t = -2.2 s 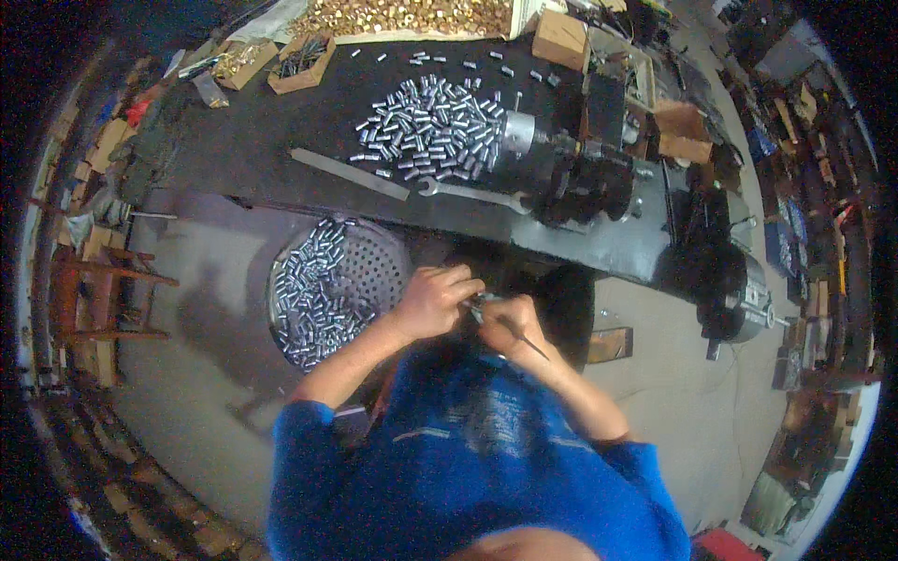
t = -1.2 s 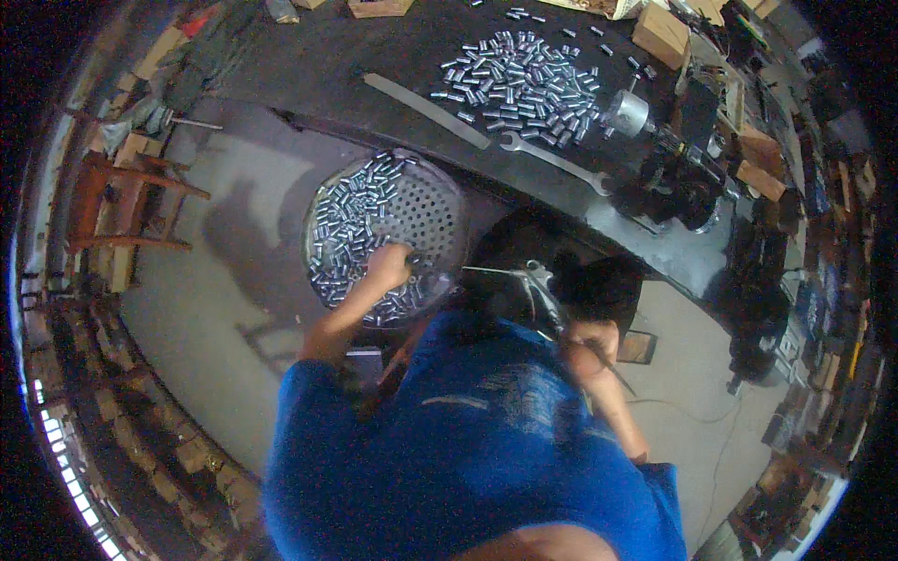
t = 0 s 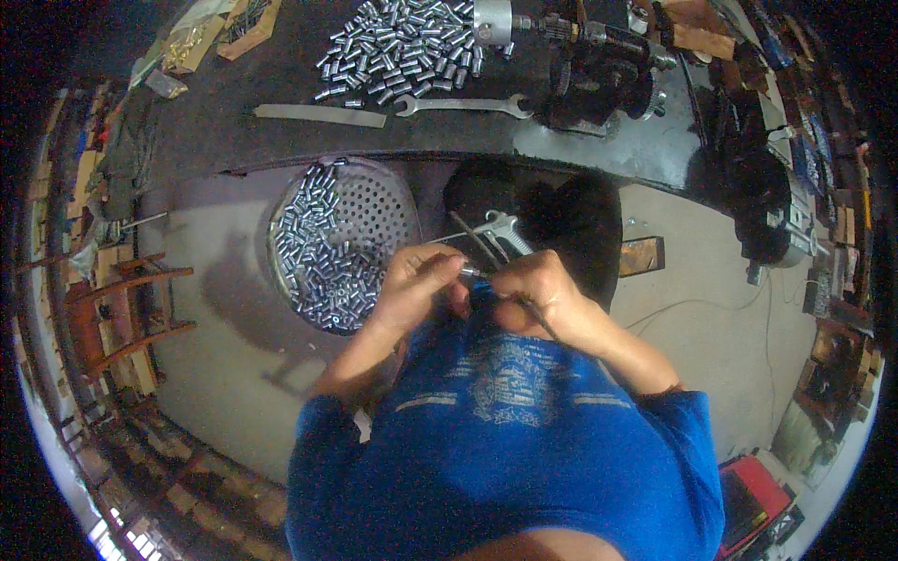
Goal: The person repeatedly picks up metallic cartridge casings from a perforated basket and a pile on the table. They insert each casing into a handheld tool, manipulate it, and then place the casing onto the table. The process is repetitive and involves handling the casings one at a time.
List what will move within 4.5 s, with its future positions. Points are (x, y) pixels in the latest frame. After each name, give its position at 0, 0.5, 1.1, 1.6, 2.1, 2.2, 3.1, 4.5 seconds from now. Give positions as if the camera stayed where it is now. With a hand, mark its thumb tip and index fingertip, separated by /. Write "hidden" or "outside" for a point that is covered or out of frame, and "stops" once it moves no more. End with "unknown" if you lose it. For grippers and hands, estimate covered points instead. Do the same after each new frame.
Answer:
thin metal hand file: (511, 283) (528, 270) (537, 302) (531, 265) (566, 291) (563, 291) (558, 292) (507, 265)
small silver metal casing: (470, 271) (471, 256) (436, 231) (446, 210) (361, 90) hidden hidden hidden
small silver metal casing: hidden hidden hidden hidden hidden hidden (372, 250) (480, 260)
left hand: (455, 263)/(465, 262) (473, 269)/(474, 247) (434, 237)/(434, 219) (438, 217)/(442, 198) (374, 110)/(361, 92) (365, 178)/(355, 163) (371, 257)/(370, 251) (474, 263)/(481, 256)
right hand: (506, 305)/(520, 301) (515, 287)/(534, 294) (521, 328)/(549, 325) (508, 283)/(530, 283) (536, 297)/(559, 304) (538, 299)/(559, 304) (537, 299)/(555, 304) (501, 294)/(523, 293)

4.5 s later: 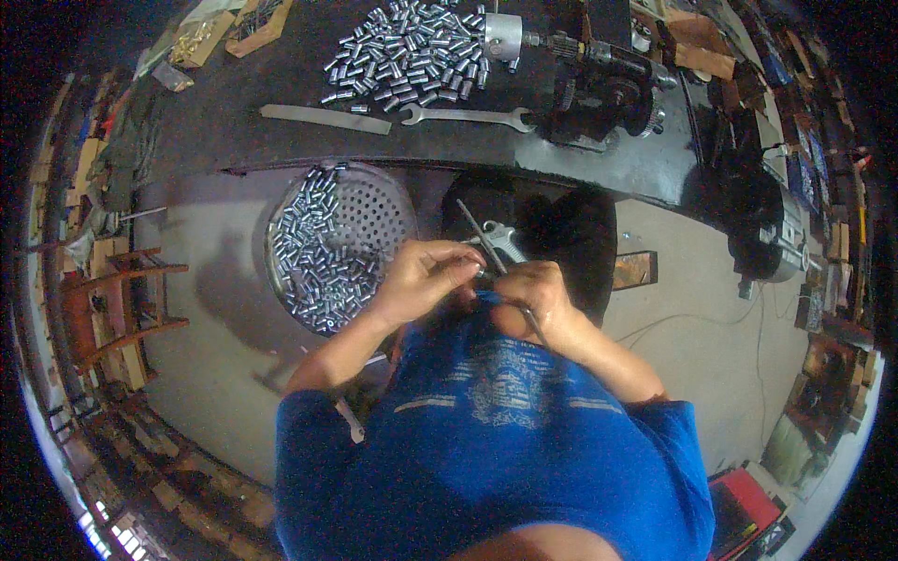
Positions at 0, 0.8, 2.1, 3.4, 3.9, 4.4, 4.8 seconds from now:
thin metal hand file: (505, 275) (534, 311) (549, 297) (508, 291) (521, 279) (537, 311) (543, 300)
small silver metal casing: (478, 269) (433, 236) hidden hidden hidden hidden hidden
small silver metal casing: hidden hidden hidden (460, 278) (463, 260) (437, 237) (430, 227)
left hand: (473, 271)/(480, 265) (431, 242)/(434, 224) (358, 252)/(360, 242) (459, 284)/(467, 274) (467, 268)/(469, 256) (429, 241)/(434, 225) (421, 234)/(429, 216)
right hand: (498, 302)/(520, 302) (517, 332)/(542, 332) (524, 304)/(553, 308) (499, 313)/(522, 307) (510, 294)/(529, 300) (522, 330)/(549, 330) (527, 326)/(553, 322)

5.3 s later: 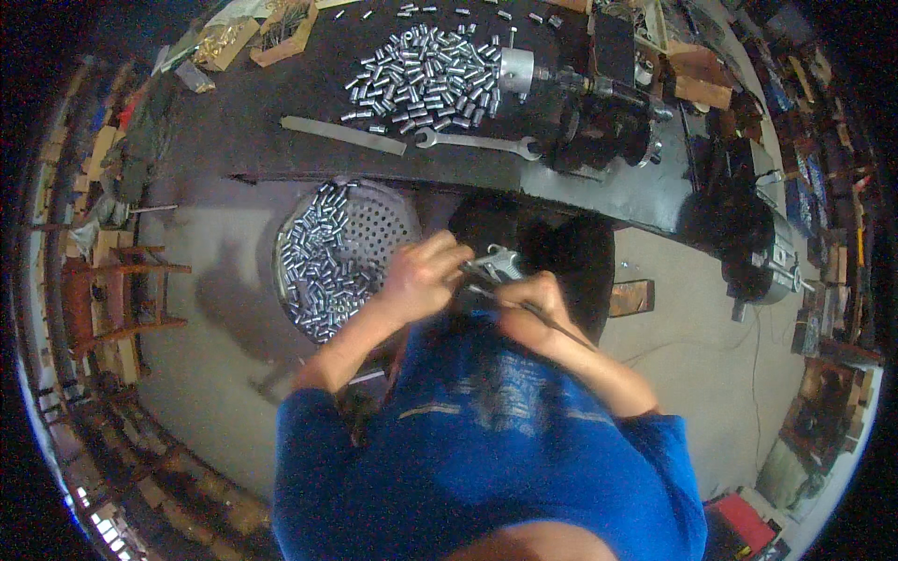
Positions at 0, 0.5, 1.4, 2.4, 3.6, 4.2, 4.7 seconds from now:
thin metal hand file: (530, 309) (577, 306) (562, 322) (525, 311) (511, 299) (534, 331) (527, 305)
small silver metal casing: hidden hidden hidden (453, 286) (470, 281) (446, 259) (447, 246)
left hand: (452, 272)/(466, 253) (434, 124)/(430, 106) (370, 277)/(363, 274) (436, 277)/(451, 274) (481, 293)/(483, 277) (444, 262)/(444, 247) (440, 252)/(443, 236)
right hand: (503, 315)/(526, 316) (551, 308)/(568, 314) (539, 325)/(560, 328) (510, 325)/(532, 324) (500, 316)/(519, 320) (521, 355)/(545, 353) (512, 321)/(533, 320)

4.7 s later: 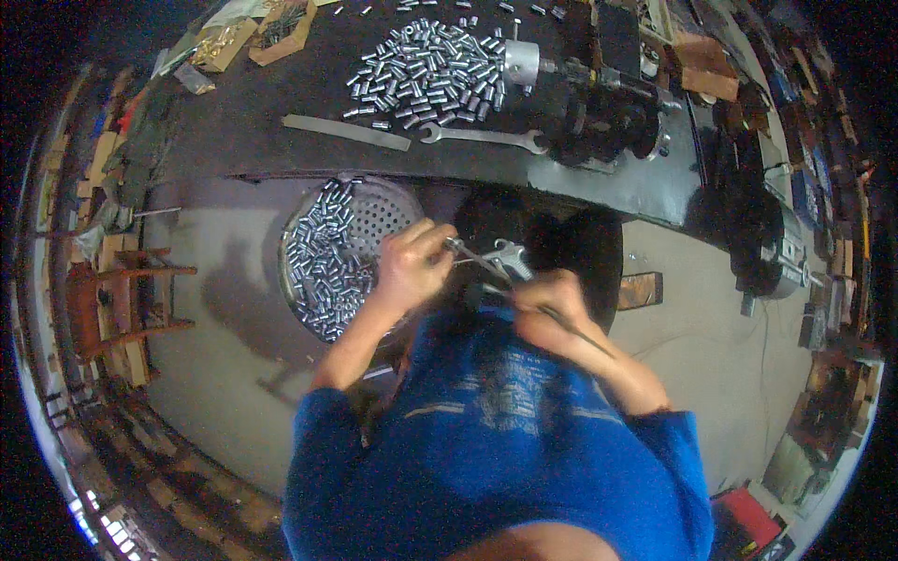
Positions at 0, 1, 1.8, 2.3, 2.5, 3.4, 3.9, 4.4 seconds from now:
thin metal hand file: (536, 303) (683, 178) (673, 157) stops
silver air blow gun: (511, 257) (511, 257) (511, 257) (511, 257) (511, 257) (581, 301) (638, 282) (649, 310)
small silver metal casing: (453, 244) (359, 83) (364, 80) hidden hidden hidden hidden hidden
left hand: (447, 250)/(450, 233) (354, 88)/(356, 73) (357, 105)/(351, 90) (526, 234)/(536, 199) (442, 214)/(435, 189) (433, 243)/(431, 234) (433, 250)/(428, 240) (452, 271)/(449, 259)
right hand: (521, 320)/(542, 318) (678, 184)/(682, 173) (697, 195)/(688, 160) (584, 281)/(543, 236) (525, 276)/(527, 260) (585, 324)/(593, 316) (638, 303)/(643, 304) (655, 337)/(662, 328)

